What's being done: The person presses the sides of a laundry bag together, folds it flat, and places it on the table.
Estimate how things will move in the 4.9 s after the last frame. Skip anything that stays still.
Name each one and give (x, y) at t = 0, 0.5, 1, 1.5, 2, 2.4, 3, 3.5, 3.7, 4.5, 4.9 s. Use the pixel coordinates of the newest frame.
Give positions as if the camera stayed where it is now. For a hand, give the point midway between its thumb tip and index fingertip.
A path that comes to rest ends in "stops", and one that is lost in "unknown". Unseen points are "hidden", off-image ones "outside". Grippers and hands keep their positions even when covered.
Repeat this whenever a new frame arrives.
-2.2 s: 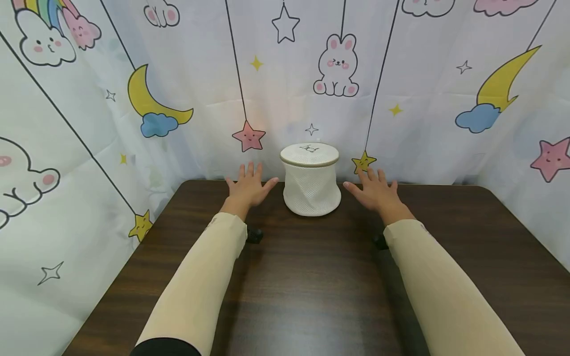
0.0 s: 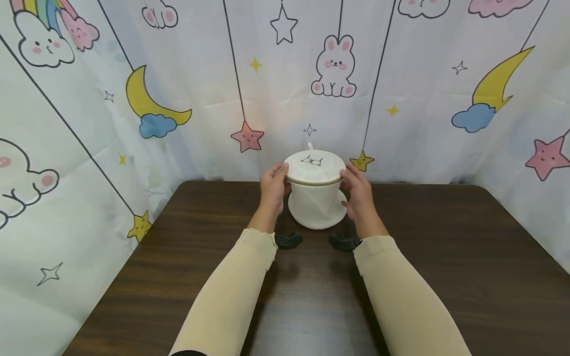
white cylindrical mesh laundry bag: (316, 190) (317, 191) (321, 193) (321, 197) (321, 199) stops
left hand: (287, 163) (289, 167) (296, 171) (301, 180) (304, 188) (308, 191) (308, 194) (312, 195) (311, 197) (315, 200) (312, 209)
right hand: (345, 167) (347, 171) (352, 174) (346, 183) (344, 190) (344, 192) (342, 197) (336, 197) (336, 198) (335, 201) (338, 195)

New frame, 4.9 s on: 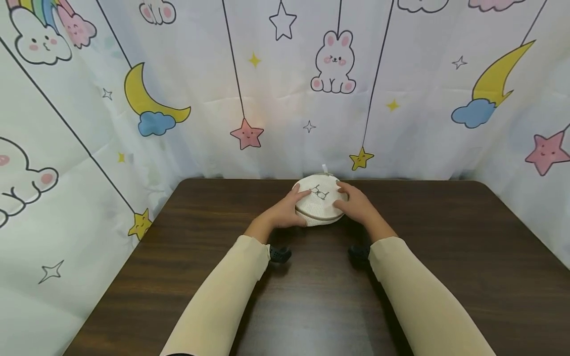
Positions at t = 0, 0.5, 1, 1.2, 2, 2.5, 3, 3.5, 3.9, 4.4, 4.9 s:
left hand: (312, 206) (310, 200) (304, 200) (298, 197) (300, 191) (306, 192) (314, 198) (316, 201) (316, 203) (314, 203) (315, 198)

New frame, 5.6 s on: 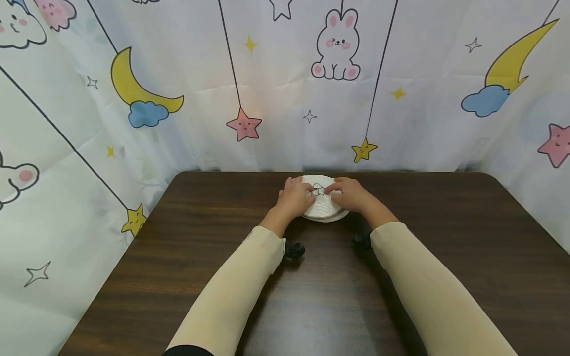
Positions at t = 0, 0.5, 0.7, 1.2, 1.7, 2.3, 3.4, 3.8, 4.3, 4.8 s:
left hand: (316, 193) (315, 193) (315, 189) (313, 185) (314, 195) (316, 203) (316, 205) (315, 205) (320, 195) (329, 191)
right hand: (332, 194) (330, 196) (331, 195) (341, 185) (336, 191) (333, 193) (329, 195) (334, 198) (326, 194) (327, 189)

